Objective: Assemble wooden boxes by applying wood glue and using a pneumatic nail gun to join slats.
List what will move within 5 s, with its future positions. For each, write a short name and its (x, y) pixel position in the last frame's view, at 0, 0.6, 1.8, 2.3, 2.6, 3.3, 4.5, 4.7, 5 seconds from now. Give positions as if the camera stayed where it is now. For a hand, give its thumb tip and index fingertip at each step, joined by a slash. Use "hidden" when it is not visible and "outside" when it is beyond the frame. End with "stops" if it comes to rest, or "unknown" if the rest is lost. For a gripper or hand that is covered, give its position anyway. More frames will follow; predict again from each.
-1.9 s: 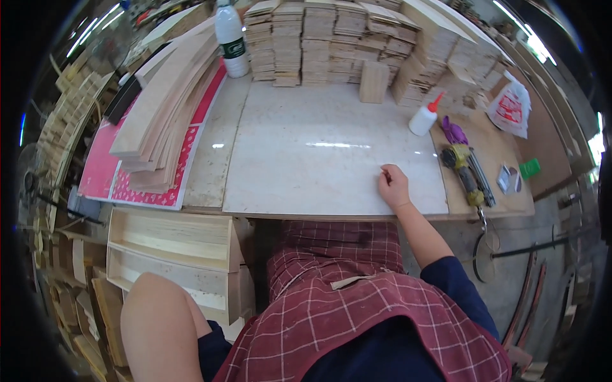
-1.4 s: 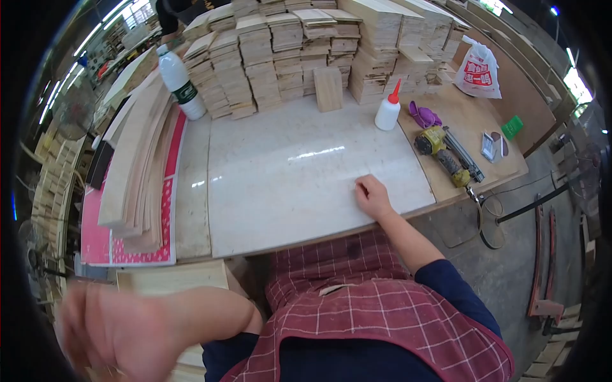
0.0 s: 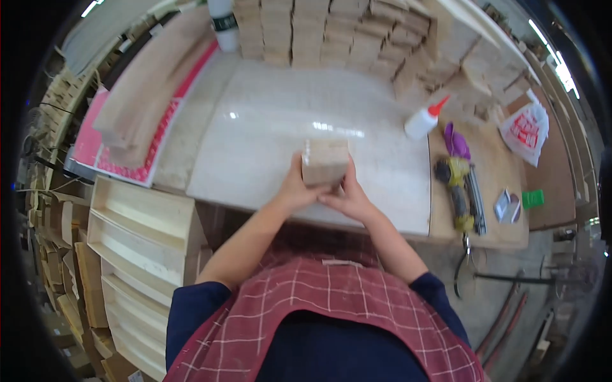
bundle of short wooden boards: (325, 162) (330, 176) (330, 172) (332, 175) (329, 173) (328, 162) (330, 167) stops
white glue bottle with red nozzle: (422, 122) (422, 122) (422, 122) (426, 129) (417, 137) (472, 179) (361, 129) (369, 127) (374, 127)
left hand: (327, 185)/(310, 151) (333, 205)/(318, 172) (332, 198)/(320, 166) (332, 198)/(318, 166) (332, 195)/(318, 167) (335, 186)/(315, 156) (340, 190)/(324, 166) stops
right hand: (323, 199)/(349, 150) (328, 212)/(349, 167) (338, 194)/(353, 160) (406, 136)/(431, 132) (408, 148)/(421, 140) (493, 193)/(480, 165) (356, 176)/(376, 105) (368, 160)/(383, 107) (377, 142)/(384, 109)

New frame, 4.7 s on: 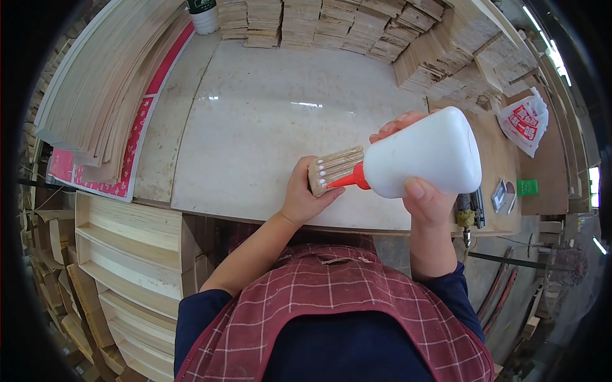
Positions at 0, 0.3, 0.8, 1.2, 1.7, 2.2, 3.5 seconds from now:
white glue bottle with red nozzle: (417, 157) (416, 149) (423, 150) (433, 149) (457, 148) (418, 144) (433, 133)
right hand: (405, 191)/(418, 115) (415, 165)/(413, 112) (421, 163)/(429, 111) (428, 161)/(433, 115) (455, 151)/(470, 116) (408, 157)/(415, 109) (420, 143)/(440, 101)

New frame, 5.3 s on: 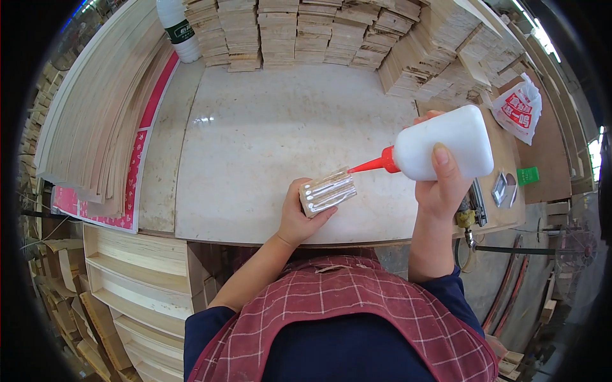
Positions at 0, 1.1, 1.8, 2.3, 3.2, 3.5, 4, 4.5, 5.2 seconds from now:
bundle of short wooden boards: (328, 193) (326, 192) (325, 194) (323, 188) (339, 59) (341, 65) stops
white glue bottle with red nozzle: (440, 145) (435, 138) (437, 153) (430, 112) stops
left hand: (333, 210)/(314, 185) (330, 209)/(312, 184) (318, 209)/(295, 184) (328, 208)/(308, 183) (340, 86)/(324, 68) (317, 125)/(297, 96) (306, 211)/(294, 183) (310, 208)/(298, 183) (320, 177)/(303, 142)
right hand: (438, 147)/(446, 111) (423, 139)/(439, 107) (443, 146)/(431, 136) (426, 111)/(424, 100) (385, 129)/(377, 130) (379, 128)/(373, 129) (449, 24)/(456, 20) outside/(455, 7) (494, 124)/(497, 112)

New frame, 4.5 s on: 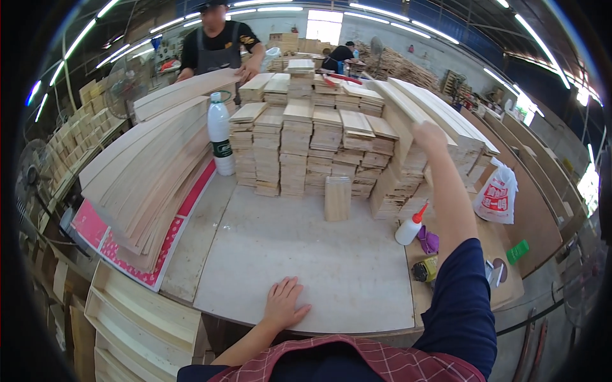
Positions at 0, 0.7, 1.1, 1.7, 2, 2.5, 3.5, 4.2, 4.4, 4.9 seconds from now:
long wooden slat: (405, 105) (395, 110) (247, 241) (235, 257) (239, 259) (239, 259) (242, 258) (258, 268) stops
short wooden board: hidden hidden hidden hidden hidden (336, 208) (370, 289) (336, 299) stops
left hand: (308, 307)/(300, 287) (316, 280)/(305, 256) (294, 264)/(293, 256) (275, 279)/(278, 276) (284, 299)/(283, 305) (294, 317)/(289, 320) (322, 304)/(328, 270) (329, 316)/(342, 276) stops
right hand: (413, 125)/(422, 129) (451, 222)/(454, 211) (352, 289)/(343, 283) (333, 293)/(328, 277) (335, 211)/(357, 195) (332, 195)/(352, 189) (380, 302)/(373, 261) (326, 319)/(337, 277) stops

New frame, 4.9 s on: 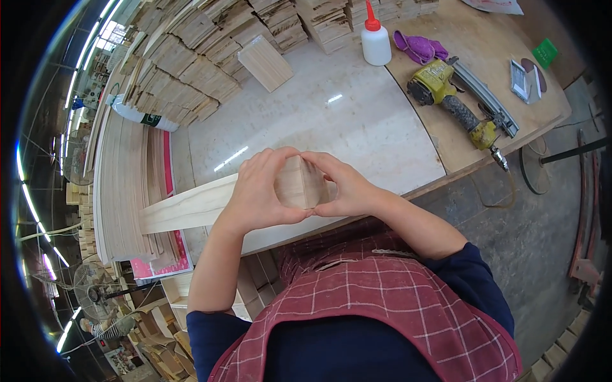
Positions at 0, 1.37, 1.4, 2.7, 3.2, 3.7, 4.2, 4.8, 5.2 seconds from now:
long wooden slat: (216, 200) (218, 200) (219, 201) (198, 194) (201, 201) (208, 202) stops
short wooden board: (315, 183) (315, 182) (316, 182) (330, 189) (317, 193) (320, 191) (319, 189) (318, 203) (318, 203)
yellow pneumatic nail gun: (459, 100) (459, 100) (459, 100) (447, 75) (391, 60) (323, 113) (317, 113) (320, 170) (323, 168)
left hand: (304, 211)/(296, 155) (305, 208)/(296, 156) (305, 207)/(296, 156) (333, 188)/(321, 143) (323, 190)/(314, 145) (318, 198)/(306, 152) (317, 197)/(303, 156) (319, 197)/(309, 152) (317, 198)/(308, 152)
right hand: (315, 212)/(304, 154) (317, 213)/(306, 155) (317, 212)/(306, 155) (446, 79)/(442, 61) (423, 82)/(396, 58) (352, 146)/(359, 130) (346, 145)/(354, 128) (361, 208)/(369, 190) (371, 201)/(381, 187)

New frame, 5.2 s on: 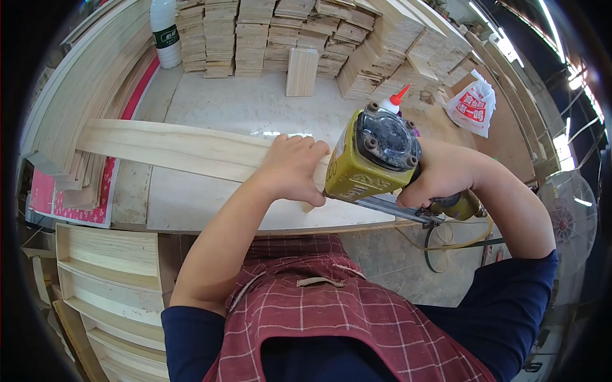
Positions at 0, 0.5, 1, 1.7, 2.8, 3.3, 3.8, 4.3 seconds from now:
long wooden slat: (199, 150) (205, 153) (218, 153) (226, 151) (280, 42) (238, 144) (224, 162) (221, 153)
short wooden board: (310, 203) (316, 193) (323, 183) (317, 186) (225, 256) (123, 153) hidden hidden
yellow pneumatic nail gun: (387, 168) (423, 159) (414, 165) stops
left hand: (313, 198)/(320, 159) (313, 204)/(333, 142) (307, 202)/(331, 142) (302, 203)/(328, 139) outside (167, 133)/(162, 131) (166, 153)/(159, 150) (179, 178)/(158, 167)
right hand: (407, 199)/(411, 193) (416, 176)/(419, 167) (392, 172)/(410, 162) (304, 193)/(311, 142) (426, 158)/(414, 166) (387, 136)/(378, 136) (305, 90)/(324, 81) (289, 76)/(321, 69)

